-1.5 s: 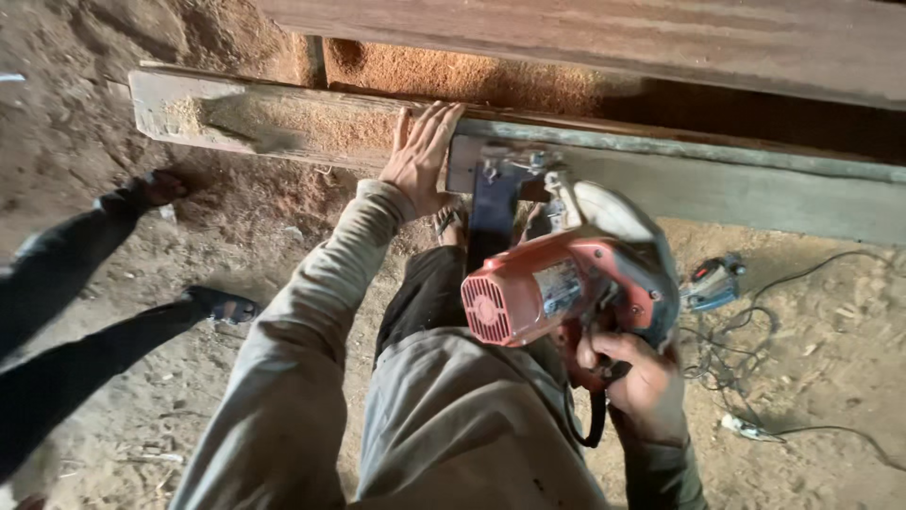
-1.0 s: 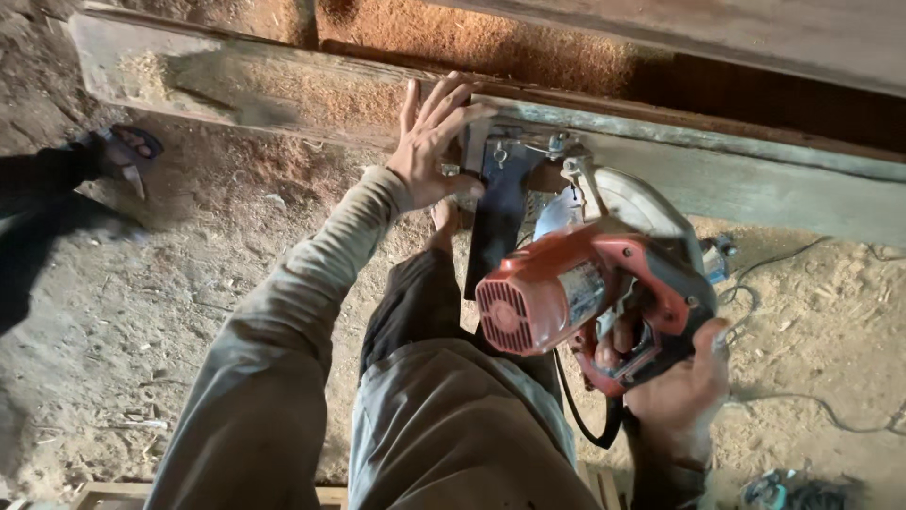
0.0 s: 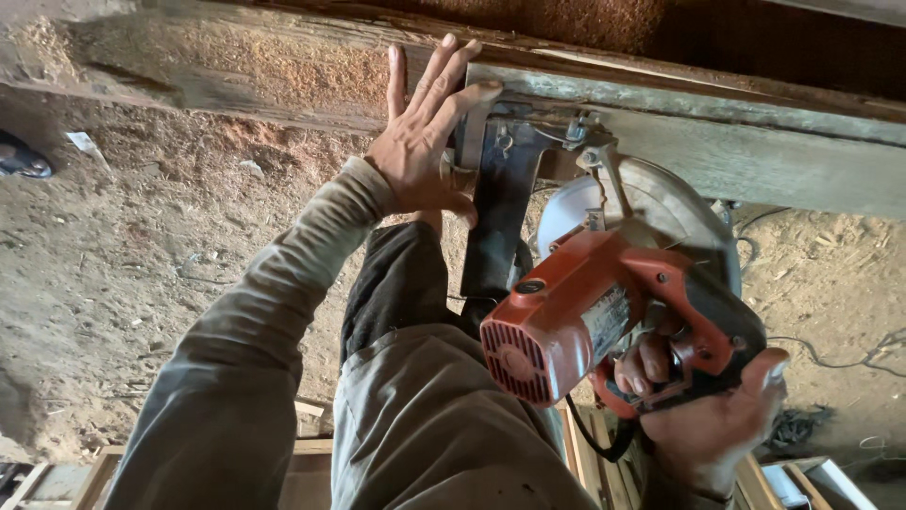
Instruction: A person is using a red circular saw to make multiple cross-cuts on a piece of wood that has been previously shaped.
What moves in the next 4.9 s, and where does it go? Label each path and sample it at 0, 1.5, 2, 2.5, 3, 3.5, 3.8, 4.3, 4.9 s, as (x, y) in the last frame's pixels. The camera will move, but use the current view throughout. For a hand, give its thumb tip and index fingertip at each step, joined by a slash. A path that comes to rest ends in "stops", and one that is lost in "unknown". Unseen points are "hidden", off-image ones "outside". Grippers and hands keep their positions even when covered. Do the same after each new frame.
red circular saw: (606, 280) (616, 276) (616, 273) (616, 265) (615, 262) (617, 255) (618, 255) (618, 252) (620, 246)
left hand: (479, 239)/(496, 95) (489, 224)/(477, 97) (481, 217)/(478, 99) (481, 214)/(477, 100) (484, 214)/(477, 102) (486, 212)/(479, 102) (483, 210)/(477, 105) (486, 208)/(476, 108) (481, 199)/(478, 108)
right hand: (784, 365)/(687, 370) (796, 374)/(668, 350) (793, 371)/(668, 350) (792, 362)/(679, 355) (789, 361)/(671, 339) (794, 354)/(683, 342) (796, 353)/(688, 346) (803, 348)/(689, 345) (805, 338)/(677, 303)

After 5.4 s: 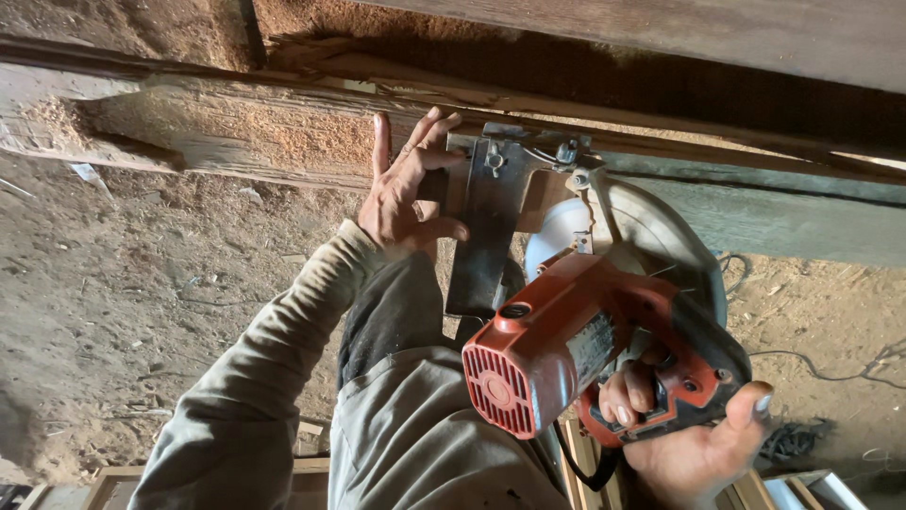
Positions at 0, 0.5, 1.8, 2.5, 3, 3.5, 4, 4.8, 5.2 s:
red circular saw: (596, 299) (597, 297) (603, 277) (607, 271) (611, 263) (614, 256) (618, 249) (632, 218) (637, 209)
left hand: (466, 247)/(460, 169) (468, 241)/(461, 171) (471, 227)/(458, 175) (471, 222)/(459, 173) (473, 213)/(457, 174) (473, 204)/(458, 172) (473, 191)/(459, 174) (471, 171)/(461, 175) (471, 160)/(458, 170)
right hand: (766, 402)/(652, 380) (767, 398)/(667, 396) (787, 382)/(668, 364) (790, 380)/(685, 370) (801, 374)/(689, 364) (807, 362)/(695, 353) (814, 355)/(699, 343) (854, 316)/(700, 235) (864, 305)/(712, 228)

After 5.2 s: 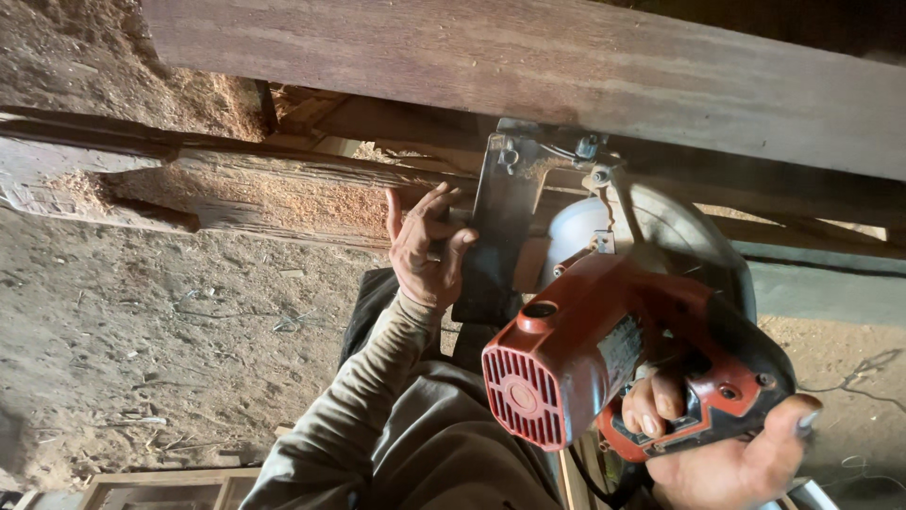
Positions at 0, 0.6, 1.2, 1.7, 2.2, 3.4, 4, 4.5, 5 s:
red circular saw: (623, 300) (625, 303) (635, 378) (625, 378) (612, 390) (752, 492) (788, 455) (760, 426) (777, 421)
grey wooden plank: (790, 283) (790, 283) hidden hidden hidden (763, 260) outside outside (763, 289)
left hand: (473, 238)/(461, 243) (476, 234)/(465, 236) (474, 223)/(466, 218) (475, 222)/(455, 223) (460, 210)/(455, 197) (779, 319)/(899, 246) outside outside/(599, 309) (711, 238)/(596, 294)
right hand: (813, 416)/(689, 323) (818, 422)/(693, 323) (816, 486)/(691, 376) (794, 457)/(700, 386) (768, 435)/(684, 399) outside/(770, 478) (842, 465)/(801, 431) (817, 428)/(779, 409) (841, 430)/(805, 424)

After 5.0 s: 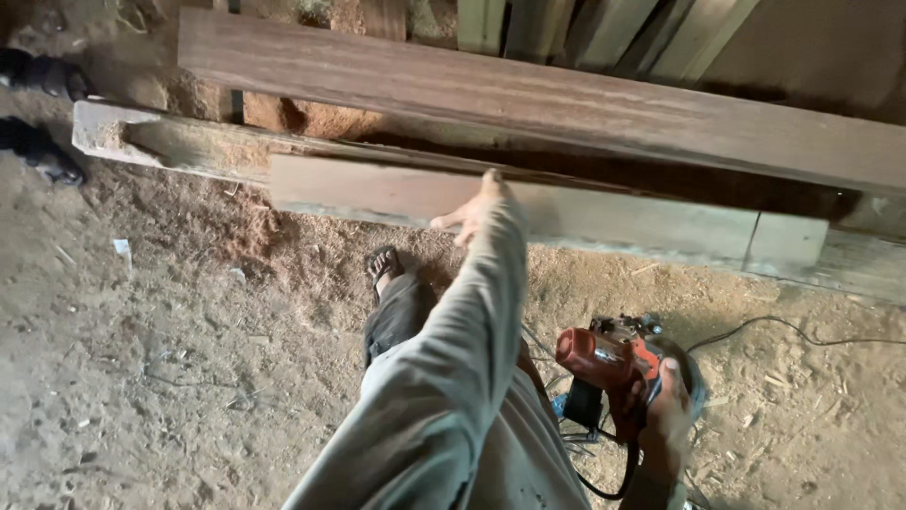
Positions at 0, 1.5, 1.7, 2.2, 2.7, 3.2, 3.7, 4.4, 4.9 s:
red circular saw: (623, 371) (380, 303) (324, 251) (294, 208) (298, 204) (294, 196) (301, 209) (294, 197) (295, 195)
grey wooden plank: (545, 213) (506, 196) (476, 200) stops
left hand: (495, 173)/(435, 234) (339, 196)/(352, 139) (303, 156)/(331, 141) (203, 262)/(212, 181) (219, 237)/(220, 191) (218, 236)/(220, 190) (220, 247)/(221, 199) (223, 244)/(222, 197) (220, 236)/(222, 192)
right hand: (676, 370)/(647, 371) (431, 343)/(388, 365) (370, 275)/(357, 258) (378, 258)/(350, 258) (380, 256)/(347, 250) (361, 242)/(337, 237) (376, 271)/(331, 290) (350, 239)/(331, 239) (354, 242)/(326, 257)

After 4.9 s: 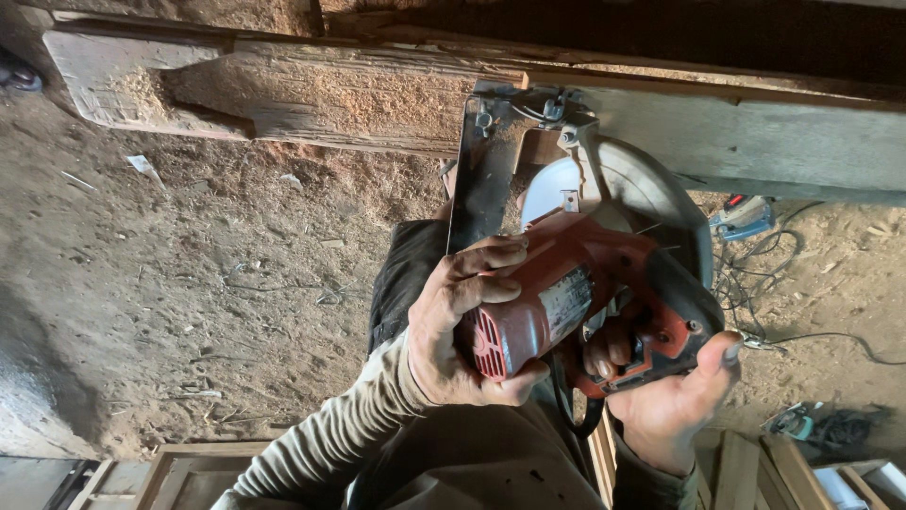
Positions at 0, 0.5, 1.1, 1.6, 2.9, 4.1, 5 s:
red circular saw: (587, 252) (591, 248) (591, 242) (593, 239) (594, 227) (597, 212) (603, 191)
left hand: (541, 380)/(510, 296) (543, 378)/(511, 293) (544, 375)/(513, 288) (547, 373)/(514, 286) (551, 367)/(517, 278) (556, 353)/(520, 263) (559, 340)/(522, 246)
right hand: (732, 350)/(617, 321) (739, 342)/(619, 289) (741, 337)/(620, 282) (745, 331)/(613, 264) (753, 330)/(623, 281) (764, 324)/(644, 271) (783, 295)/(636, 229)

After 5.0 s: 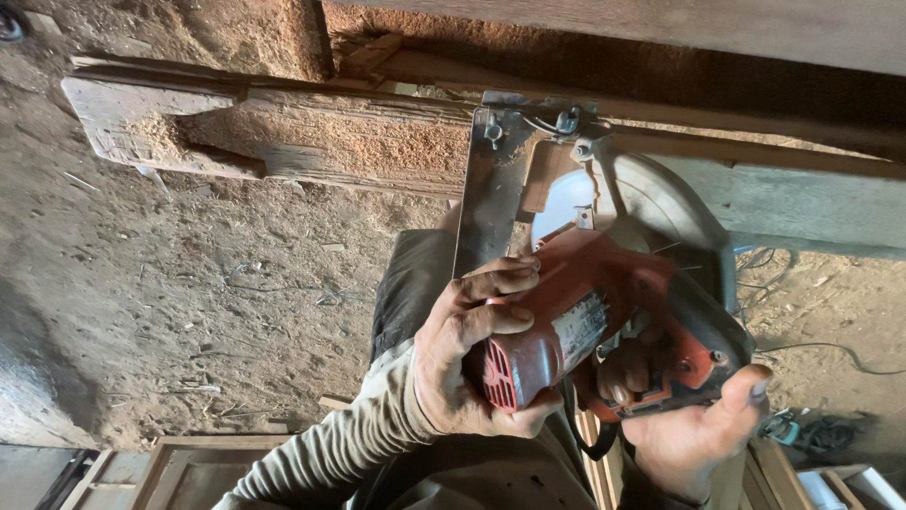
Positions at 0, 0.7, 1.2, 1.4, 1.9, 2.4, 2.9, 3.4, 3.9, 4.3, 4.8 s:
red circular saw: (602, 268) (603, 255) (604, 249) (605, 246) (607, 238) (608, 233) (610, 226) (613, 217) (614, 211) (618, 202) (623, 185)
left hand: (557, 416)/(524, 328) (559, 402)/(525, 312) (560, 398)/(525, 306) (561, 393)/(525, 304) (562, 387)/(524, 296) (560, 385)/(526, 291) (562, 381)/(527, 287) (565, 379)/(528, 279) (564, 372)/(528, 274) (565, 364)/(529, 266) (571, 352)/(530, 247)
right hand: (764, 379)/(632, 292) (771, 369)/(644, 278) (780, 361)/(648, 270) (779, 360)/(647, 270) (785, 351)/(649, 264) (789, 349)/(651, 257) (788, 345)/(654, 254) (798, 336)/(658, 245) (806, 333)/(659, 242) (811, 321)/(657, 235) (826, 306)/(668, 218)

